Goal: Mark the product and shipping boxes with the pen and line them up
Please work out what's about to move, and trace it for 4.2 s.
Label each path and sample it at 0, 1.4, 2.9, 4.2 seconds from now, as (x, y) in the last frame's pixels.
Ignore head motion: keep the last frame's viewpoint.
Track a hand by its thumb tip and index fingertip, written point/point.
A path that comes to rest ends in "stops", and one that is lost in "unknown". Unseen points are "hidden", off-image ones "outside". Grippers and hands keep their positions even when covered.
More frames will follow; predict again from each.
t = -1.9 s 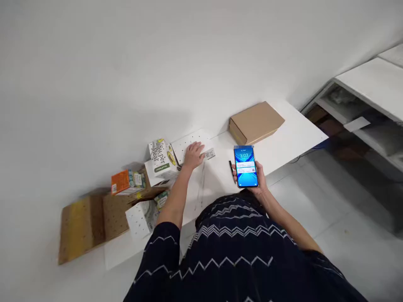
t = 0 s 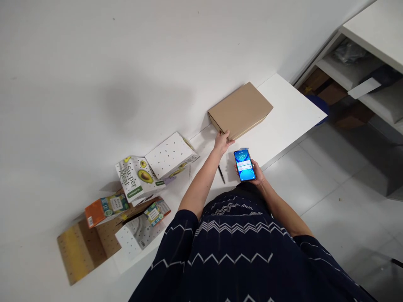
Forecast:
plain brown cardboard box: (240, 111) (235, 114) (193, 188) (203, 196)
left hand: (230, 129)/(227, 128) (219, 138)/(219, 136) (181, 195)/(183, 188) (177, 207)/(181, 201)

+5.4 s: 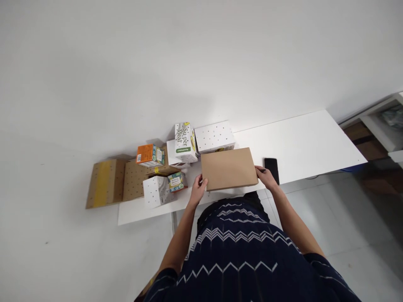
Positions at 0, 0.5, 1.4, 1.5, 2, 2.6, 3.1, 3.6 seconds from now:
black pen: (260, 169) (286, 161) (239, 163) (240, 162) (239, 161) (244, 159) (257, 157) (255, 158)
left hand: (207, 179)/(205, 174) (209, 178)/(206, 171) (235, 179)/(238, 173) (234, 178)/(237, 174) stops
right hand: (253, 167)/(250, 168) (289, 154)/(278, 155) (233, 161)/(230, 159) (232, 161)/(230, 160) (232, 160)/(230, 161) (237, 156)/(235, 158) (254, 163)/(256, 167) (262, 168)/(272, 166)

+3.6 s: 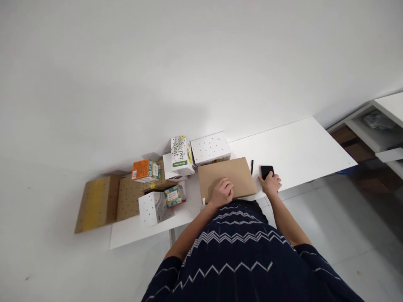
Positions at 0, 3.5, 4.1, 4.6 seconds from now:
smartphone: (268, 174) (237, 180) (269, 181) (267, 181)
right hand: (259, 176)/(269, 173) (246, 172)/(232, 174) (276, 175)/(268, 177) (263, 177)/(262, 180)

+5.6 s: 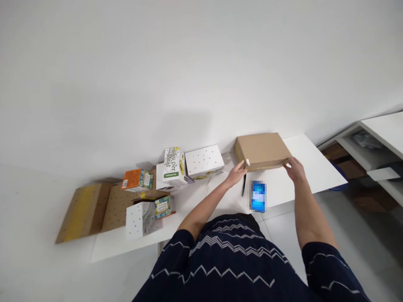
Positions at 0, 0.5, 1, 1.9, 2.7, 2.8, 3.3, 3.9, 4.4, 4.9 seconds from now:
black pen: (244, 185) (244, 185) (243, 189) (237, 191) (244, 194) (242, 191) (241, 186) (243, 192) (239, 187) (241, 188)
long white dotted product box: (204, 162) (205, 162) (210, 167) (215, 170) (218, 184) (217, 184) (219, 177) (218, 180) (218, 180) (219, 184)
left hand: (246, 169)/(243, 160) (203, 176)/(197, 168) (205, 180)/(203, 176) (207, 183)/(196, 175) (197, 190)/(198, 187) (197, 186)/(198, 184) (203, 188)/(200, 182) (196, 189)/(197, 184) (202, 185)/(200, 180) (203, 189)/(199, 183)
right hand: (290, 157)/(291, 159) (227, 165)/(228, 161) (244, 179)/(240, 177) (236, 175)/(234, 178) (240, 184)/(239, 184) (237, 183)/(238, 181) (235, 185)/(237, 176) (240, 184)/(239, 183) (235, 183)/(236, 178) (238, 186)/(239, 181)

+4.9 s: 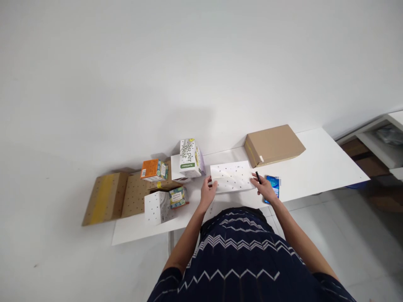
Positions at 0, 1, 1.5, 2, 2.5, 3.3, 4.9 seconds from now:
black pen: (259, 180) (254, 167) (250, 169) (249, 169) (262, 170) hidden (251, 192)
left hand: (216, 181)/(211, 176) (242, 185)/(244, 179) stops
right hand: (251, 179)/(251, 174) (244, 164)/(246, 165) (242, 166)/(239, 167) (241, 166)/(239, 167) (253, 164)/(251, 166) (253, 189)/(254, 187) (278, 184)/(270, 183)

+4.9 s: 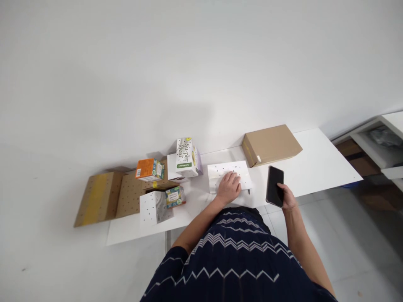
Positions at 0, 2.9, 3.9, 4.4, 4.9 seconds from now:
smartphone: (275, 186) (246, 179) (268, 189) (271, 195) (271, 195)
long white dotted product box: (229, 177) (229, 177) (230, 177) (251, 155) (283, 132)
left hand: (239, 184)/(241, 178) (239, 183)/(240, 175) (217, 182)/(214, 173) (228, 173)/(221, 159) (240, 169)/(238, 157)
right hand: (275, 184)/(268, 183) (252, 173)/(238, 171) (261, 188)/(265, 184) (280, 163)/(273, 162) (308, 150)/(315, 145)

